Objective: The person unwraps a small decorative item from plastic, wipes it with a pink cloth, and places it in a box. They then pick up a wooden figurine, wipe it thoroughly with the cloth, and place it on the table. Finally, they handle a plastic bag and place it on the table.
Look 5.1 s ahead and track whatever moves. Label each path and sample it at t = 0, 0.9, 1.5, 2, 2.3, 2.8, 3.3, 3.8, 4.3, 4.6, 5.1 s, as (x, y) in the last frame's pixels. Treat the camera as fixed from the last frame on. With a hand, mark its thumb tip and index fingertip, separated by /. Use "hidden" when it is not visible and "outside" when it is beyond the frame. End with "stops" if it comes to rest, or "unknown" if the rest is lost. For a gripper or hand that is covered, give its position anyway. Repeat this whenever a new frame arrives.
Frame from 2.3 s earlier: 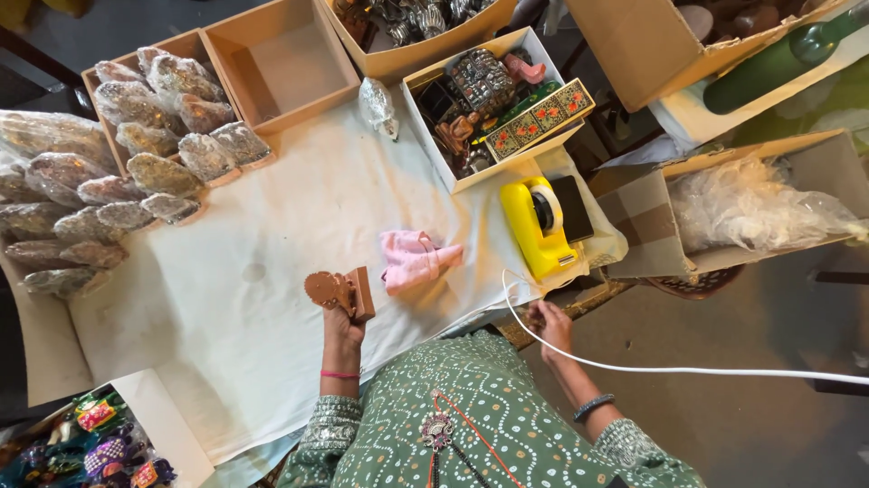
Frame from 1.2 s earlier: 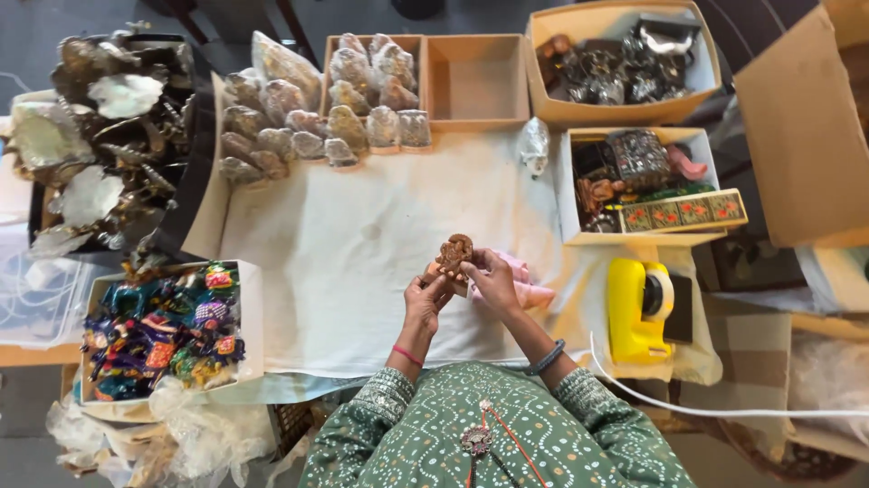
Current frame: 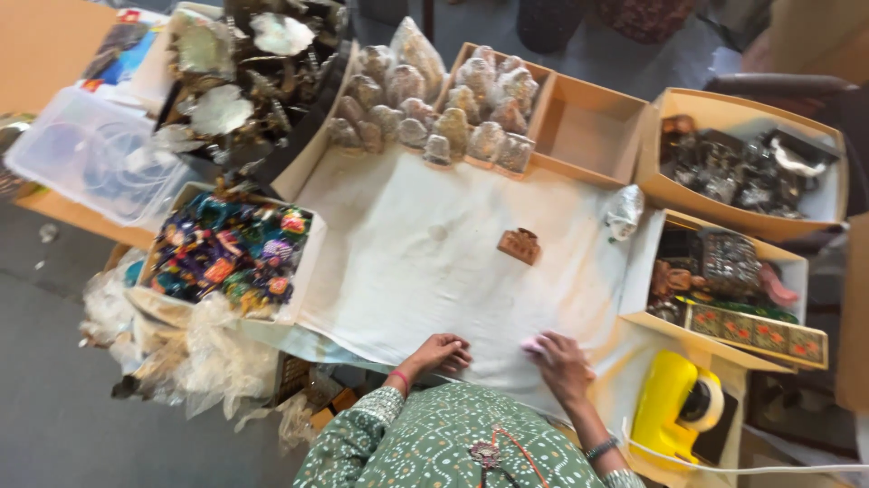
pink cloth: (554, 352) (590, 316) (572, 317) stops
large clear plastic bag: hidden hidden hidden hidden hidden (39, 329) (347, 188) (477, 266) (488, 265) (454, 298) (436, 285)
left hand: (461, 342)/(469, 345) (293, 371)/(292, 370) (247, 337)/(230, 324) unknown
right hand: (531, 354)/(538, 338) (551, 301)/(567, 296) (547, 306)/(556, 305) (548, 305)/(558, 299) (548, 303)/(557, 300) (548, 302)/(557, 302) (547, 305)/(566, 291) (504, 273)/(492, 263) (488, 261)/(489, 260) (505, 260)/(504, 265) (501, 271)/(509, 266)

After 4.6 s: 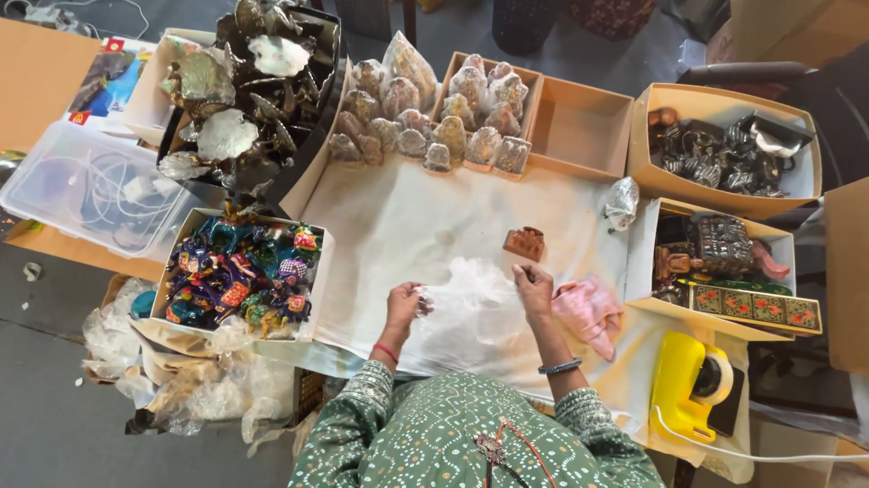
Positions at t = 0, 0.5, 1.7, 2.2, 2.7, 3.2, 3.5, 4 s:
large clear plastic bag: (468, 306) (450, 296) (451, 289) (450, 298) (446, 289) (450, 286) (455, 290) (456, 291)
left hand: (421, 293)/(429, 286) (392, 295)/(384, 292) (426, 298)/(431, 274) (424, 301)/(413, 275) (404, 255)/(398, 246) (437, 336)/(432, 294) stops
right hand: (514, 266)/(513, 270) (514, 277)/(520, 271) (466, 306)/(468, 288) (474, 304)/(479, 282) (477, 268)/(479, 256) (451, 320)/(456, 303) (474, 312)/(478, 313) (482, 321)/(485, 309)

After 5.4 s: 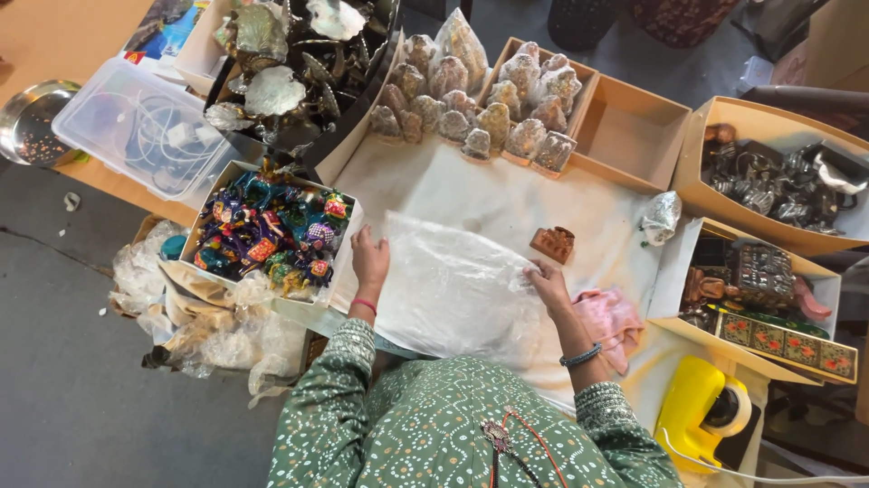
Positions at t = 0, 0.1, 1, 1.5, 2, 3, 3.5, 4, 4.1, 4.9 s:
large clear plastic bag: (455, 287) (460, 286) (418, 336) (261, 335) hidden hidden hidden hidden hidden hidden
small crumpled plastic bag: hidden hidden hidden hidden hidden hidden (260, 309) (279, 318) (277, 318) (448, 255)
left hand: (387, 237)/(375, 229) (402, 251)/(384, 230) (387, 347)/(382, 344) (261, 354)/(237, 349) (278, 369)/(227, 385) (238, 327)/(243, 323) (218, 343)/(230, 332) (303, 362)/(247, 348) (328, 353)/(260, 346) (243, 324)/(229, 319)
right hand: (523, 268)/(523, 261) (520, 267)/(523, 258) (460, 318)/(453, 300) (492, 306)/(494, 297) (491, 313)/(494, 303) (482, 305)/(483, 294) (374, 331)/(364, 318) (287, 311)/(285, 308) (287, 311)/(284, 310) (472, 260)/(468, 262)

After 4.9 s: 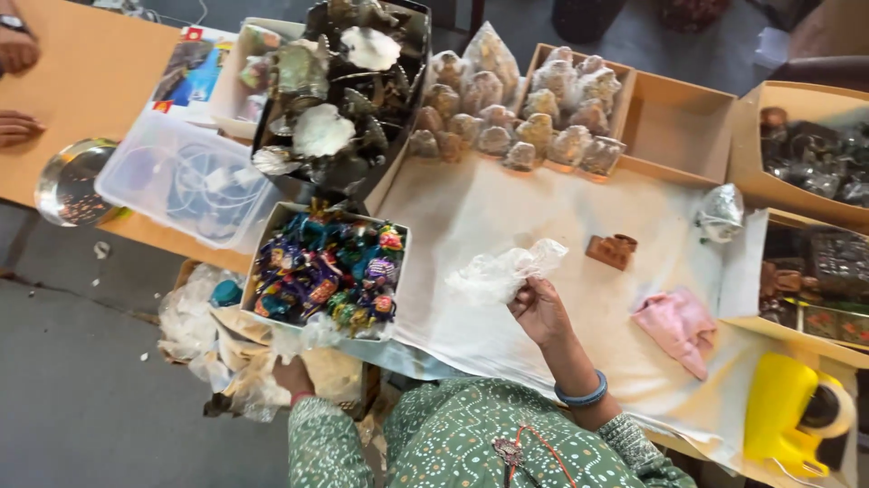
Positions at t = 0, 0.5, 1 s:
small crumpled plastic bag: (505, 272) (544, 286) (575, 293)
left hand: (295, 350)/(280, 346) (300, 368)/(280, 368) (549, 322)/(541, 294)
right hand: (530, 276)/(526, 278) (569, 289)/(558, 285) (592, 290)/(585, 289)

